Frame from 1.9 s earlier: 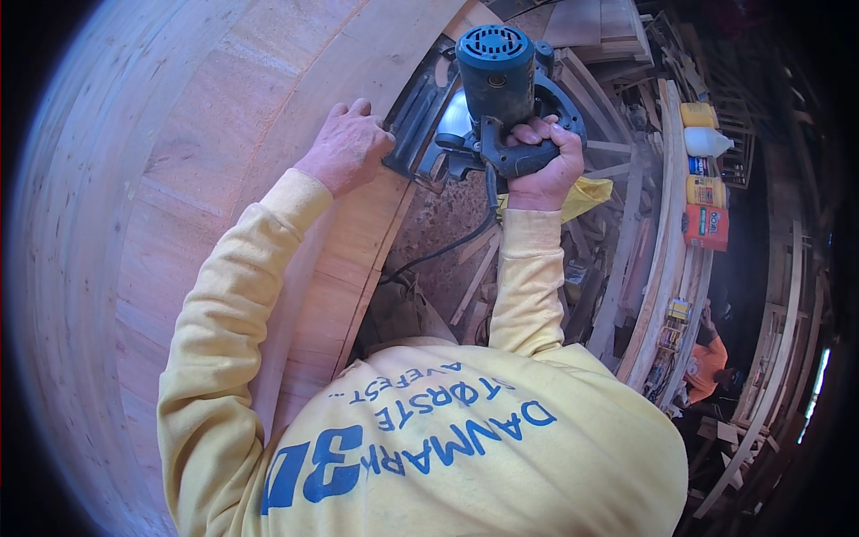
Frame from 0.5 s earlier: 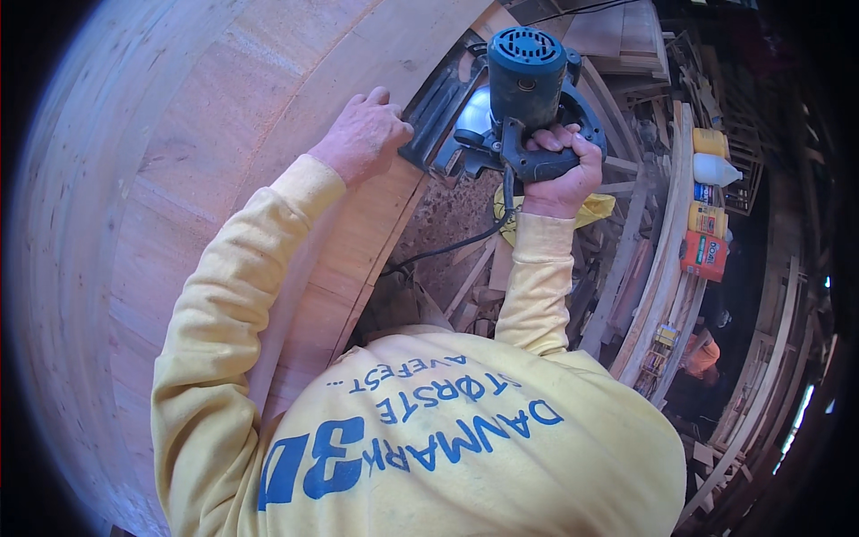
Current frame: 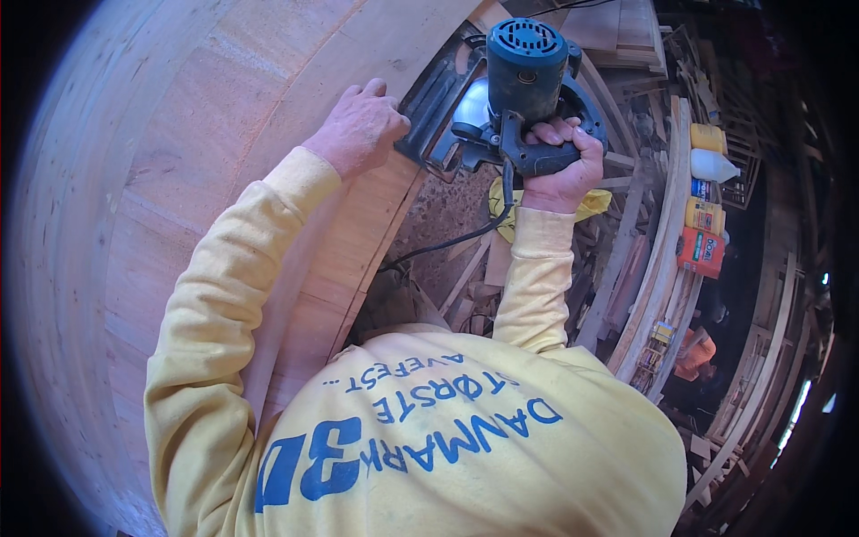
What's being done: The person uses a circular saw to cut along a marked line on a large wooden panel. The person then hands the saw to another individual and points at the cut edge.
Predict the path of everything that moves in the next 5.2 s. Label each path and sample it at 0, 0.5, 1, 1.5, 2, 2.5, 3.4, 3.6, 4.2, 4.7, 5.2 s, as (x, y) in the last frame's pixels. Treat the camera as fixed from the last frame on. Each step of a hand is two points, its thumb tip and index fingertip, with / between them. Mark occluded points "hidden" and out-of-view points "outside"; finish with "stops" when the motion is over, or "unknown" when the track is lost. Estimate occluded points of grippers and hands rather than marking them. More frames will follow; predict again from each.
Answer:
teal circular saw: (514, 105) (519, 98) (522, 92) (525, 86) (527, 81) (534, 70) (532, 65) (533, 64) (533, 60) (536, 52) (537, 40)
left hand: (382, 132)/(386, 132) (388, 122)/(391, 123) (394, 114)/(397, 115) (399, 109)/(402, 108) (399, 106)/(399, 106) (392, 93)/(393, 93) (411, 87)/(413, 88) (412, 85)/(415, 85) (412, 81)/(418, 82) (415, 80)/(416, 77) (422, 70)/(423, 69)
right hand: (581, 129)/(577, 120) (584, 122)/(580, 113) (587, 115)/(583, 107) (592, 108)/(586, 99) (588, 104)/(584, 96) (570, 90)/(570, 85) (595, 90)/(589, 81) (596, 89)/(590, 80) (597, 84)/(593, 76) (581, 74)/(583, 73) (585, 70)/(586, 67)

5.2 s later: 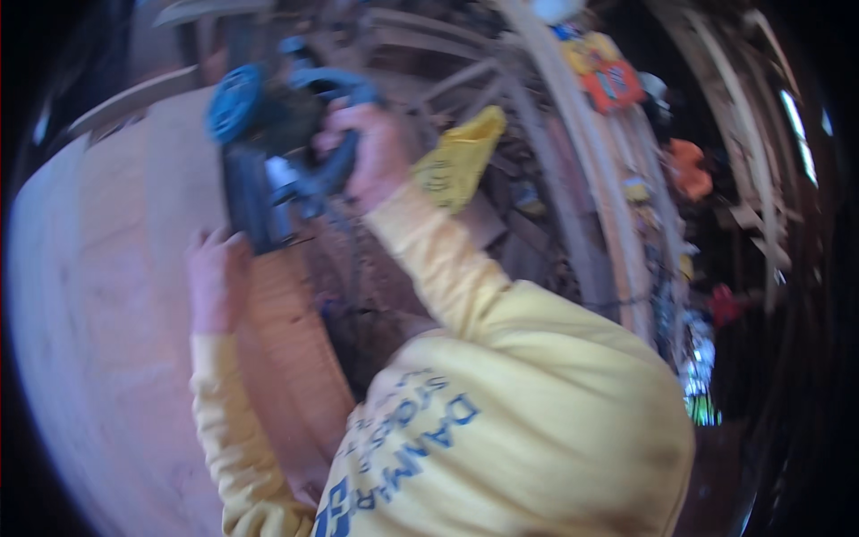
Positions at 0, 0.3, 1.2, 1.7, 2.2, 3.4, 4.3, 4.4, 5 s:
teal circular saw: (275, 141) (291, 133) (295, 133) (296, 126) (295, 121) (290, 107) (289, 100) stops
left hand: (240, 250)/(240, 249) (242, 248)/(242, 246) (246, 247)/(249, 242) (246, 239)/(249, 237) (244, 235)/(247, 235) (242, 220)/(243, 219) (238, 212)/(240, 210) stops
right hand: (341, 111)/(341, 103) (357, 97)/(349, 90) (362, 95)/(350, 90) (361, 91)/(350, 86) (359, 86)/(349, 82) (353, 69)/(345, 66) (351, 61)/(341, 59) stops

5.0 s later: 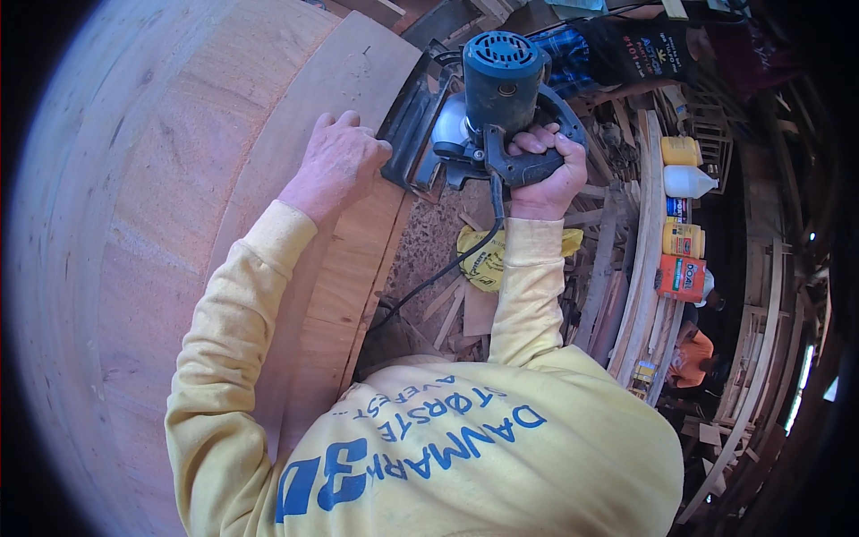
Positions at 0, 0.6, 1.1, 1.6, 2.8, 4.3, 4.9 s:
teal circular saw: (491, 115) (493, 112) (492, 107) (493, 102) (496, 96) (501, 104) (505, 107)
left hand: (365, 164)/(368, 164) (366, 157)/(369, 157) (368, 153)/(371, 151) (369, 146)/(373, 145) (379, 138)/(378, 135) (385, 145)/(384, 143) (430, 112)/(419, 84)
right hand: (564, 135)/(557, 126) (564, 131)/(557, 121) (564, 124)/(557, 115) (565, 118)/(558, 109) (567, 110)/(561, 103) (567, 123)/(557, 107) (566, 120)/(556, 111)

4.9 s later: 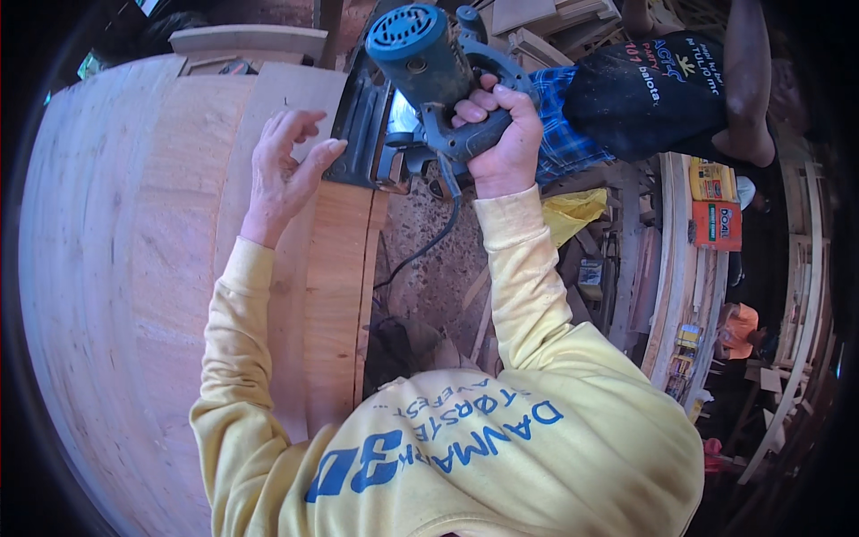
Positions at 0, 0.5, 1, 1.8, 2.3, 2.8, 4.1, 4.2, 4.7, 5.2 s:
teal circular saw: (427, 97) (433, 99) (451, 142) (562, 247) (579, 252) (181, 462) (87, 417) (89, 421) (97, 421) (107, 440)
black power cord: (427, 247) (427, 247) (427, 247) (427, 247) (427, 247) (427, 247) hidden hidden hidden (221, 433)
left hand: (342, 139)/(325, 112) (448, 44)/(412, 7) (487, 84)/(449, 34) (565, 250)/(542, 197) (607, 292)/(570, 219) unknown
right hand: (505, 87)/(490, 79) (496, 95)/(490, 83) (543, 139)/(525, 122) (613, 261)/(591, 234) (658, 260)/(627, 224) unknown

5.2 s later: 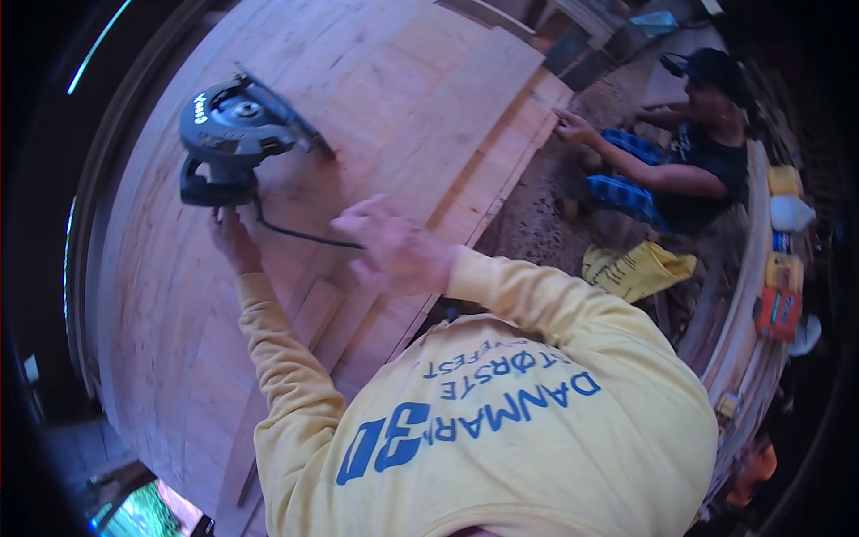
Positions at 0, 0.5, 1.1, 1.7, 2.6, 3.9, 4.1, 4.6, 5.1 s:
black power cord: (311, 238) (362, 251) (361, 258) (353, 257) (419, 233) (433, 231) (441, 234) (450, 256) (458, 234)
left hand: (229, 202)/(222, 201) (283, 265)/(262, 266) (285, 260)/(261, 265) (290, 259)/(267, 262) (330, 292)/(304, 271) (326, 291)/(304, 272) (300, 316)/(276, 295) (268, 347)/(248, 329) unknown
right hand: (362, 260)/(342, 222) (470, 279)/(469, 259) (466, 296)/(465, 278) (470, 297)/(470, 283) (450, 343)/(459, 332) (431, 366)/(442, 353) (439, 385)/(450, 376) (442, 365)/(454, 353) (432, 272)/(454, 255)

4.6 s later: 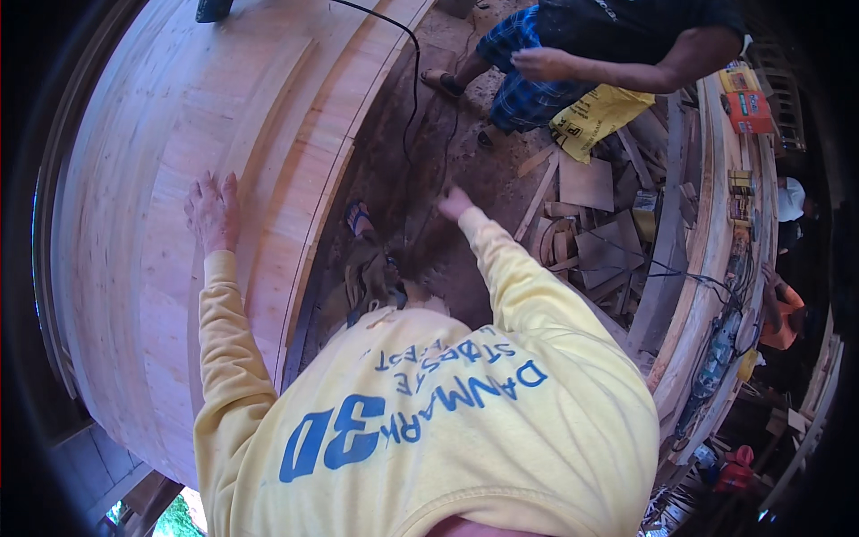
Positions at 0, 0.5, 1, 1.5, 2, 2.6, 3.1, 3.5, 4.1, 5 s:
black power cord: (416, 74) (420, 50) (383, 70) (310, 89) (258, 118) (264, 173) (288, 186) (334, 183) (490, 161) (441, 179)
right hand: (434, 195)/(442, 185) (404, 76)/(422, 63) (396, 104)/(400, 101) (292, 122)/(298, 104) (226, 153)/(245, 113) (290, 259)/(299, 267) (271, 215)/(286, 223) (332, 291)/(330, 298) (522, 226)/(541, 233) (433, 222)/(446, 220)

